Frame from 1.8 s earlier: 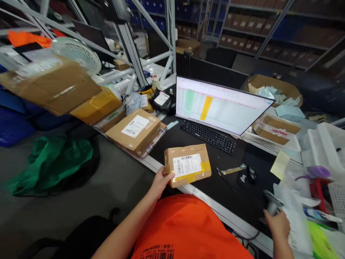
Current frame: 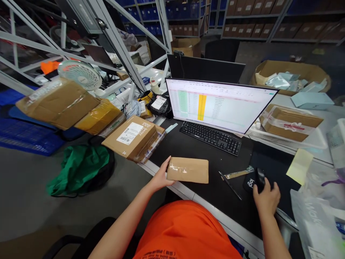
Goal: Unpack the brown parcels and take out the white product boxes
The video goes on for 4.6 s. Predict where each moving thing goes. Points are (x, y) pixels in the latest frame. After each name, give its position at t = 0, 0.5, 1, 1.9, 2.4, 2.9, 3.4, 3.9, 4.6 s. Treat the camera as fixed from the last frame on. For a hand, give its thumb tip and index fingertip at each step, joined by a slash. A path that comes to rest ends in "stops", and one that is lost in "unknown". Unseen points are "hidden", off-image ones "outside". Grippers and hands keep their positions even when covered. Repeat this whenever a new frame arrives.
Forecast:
black utility knife: (230, 186) (230, 186) (230, 186) (227, 169) (233, 173) (239, 177) (238, 185) (237, 193) (237, 193)
left hand: (173, 181)/(171, 156) (179, 181)/(188, 167) (183, 181)/(186, 170) (187, 182)/(186, 175) (187, 183)/(186, 177) (191, 183)/(187, 176) (183, 178)/(186, 177) (186, 186)/(183, 180) (185, 182)/(183, 187)
right hand: (257, 186)/(267, 180) (256, 177)/(261, 171) (256, 178)/(261, 172) (224, 175)/(222, 167) unknown

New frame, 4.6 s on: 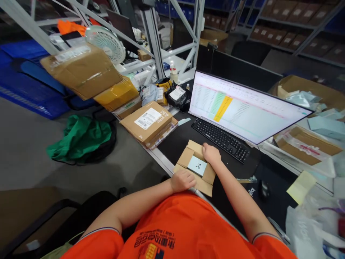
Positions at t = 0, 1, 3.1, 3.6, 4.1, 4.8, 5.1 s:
small brown parcel with yellow tape: (196, 169) (196, 171) (202, 174) stops
white product box: (197, 166) (197, 167) (232, 163) (219, 168) (198, 167) (193, 169) (193, 169)
gray barcode scanner: (279, 230) (279, 230) (247, 194) (282, 214) (280, 220) (276, 229) (276, 229)
left hand: (194, 177)/(191, 180) (180, 152)/(179, 159) (227, 166)/(211, 150) (205, 157)/(197, 152) (188, 152)/(190, 155) (182, 158)/(182, 157) (184, 157)/(182, 156)
right hand: (204, 146)/(204, 147) (207, 177)/(210, 166) (246, 212)/(237, 194) (271, 213)/(273, 218) unknown

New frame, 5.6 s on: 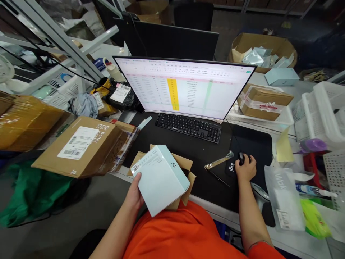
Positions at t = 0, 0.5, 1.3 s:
right hand: (240, 160)/(245, 155) (209, 144)/(207, 137) (200, 131)/(202, 125)

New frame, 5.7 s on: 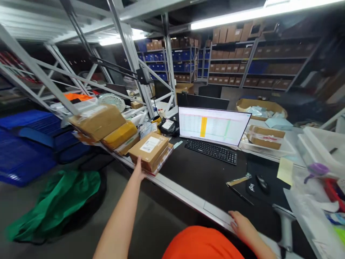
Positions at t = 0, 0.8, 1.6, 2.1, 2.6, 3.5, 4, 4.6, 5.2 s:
brown parcel with white lettering: (149, 149) (160, 158) (184, 175) (189, 174) (196, 167) (203, 169) (193, 173) stops
gray barcode scanner: (285, 223) (285, 223) (285, 223) (285, 223) (289, 225) (261, 195) (286, 214) stops
black computer mouse: (262, 183) (258, 178) stops
left hand: (141, 154)/(146, 159) (155, 168)/(152, 167) (175, 181)/(171, 179) (178, 177)/(170, 175) (186, 171)/(176, 163) (195, 178)/(182, 161) (179, 173)/(178, 163) (208, 188)/(204, 173) (202, 190)/(201, 177)
right hand: (233, 225)/(227, 215) (257, 181)/(260, 176) (255, 181)/(257, 177) (254, 181)/(261, 175) (275, 215)/(280, 221) (252, 194)/(252, 197) (271, 203)/(295, 199) (256, 181)/(259, 176) (255, 180)/(258, 176)

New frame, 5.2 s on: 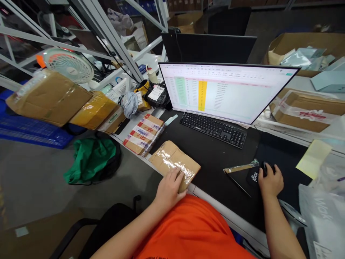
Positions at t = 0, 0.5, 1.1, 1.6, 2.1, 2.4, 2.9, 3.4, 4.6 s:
brown parcel with white lettering: (175, 165) (176, 167) (176, 167) (173, 168) (174, 166) (174, 165) (172, 168) (167, 172) (170, 175)
black utility knife: (238, 185) (237, 183) (199, 169) (166, 156) (189, 179) (224, 187) (200, 157) (201, 154) (210, 174)
left hand: (185, 189)/(186, 173) (165, 180)/(168, 168) (166, 175)/(169, 167) (165, 174)/(170, 165) (165, 177)/(166, 166) (165, 179)/(174, 163) (160, 179)/(169, 172) (156, 184)/(160, 183) (174, 171)/(184, 164)
right hand: (261, 170)/(267, 165) (240, 191)/(245, 184) (196, 174)/(200, 171) (166, 161)/(167, 155) (192, 188)/(191, 178) (220, 196)/(221, 184) (186, 166)/(197, 161) (188, 161)/(197, 159) (220, 178)/(220, 170)

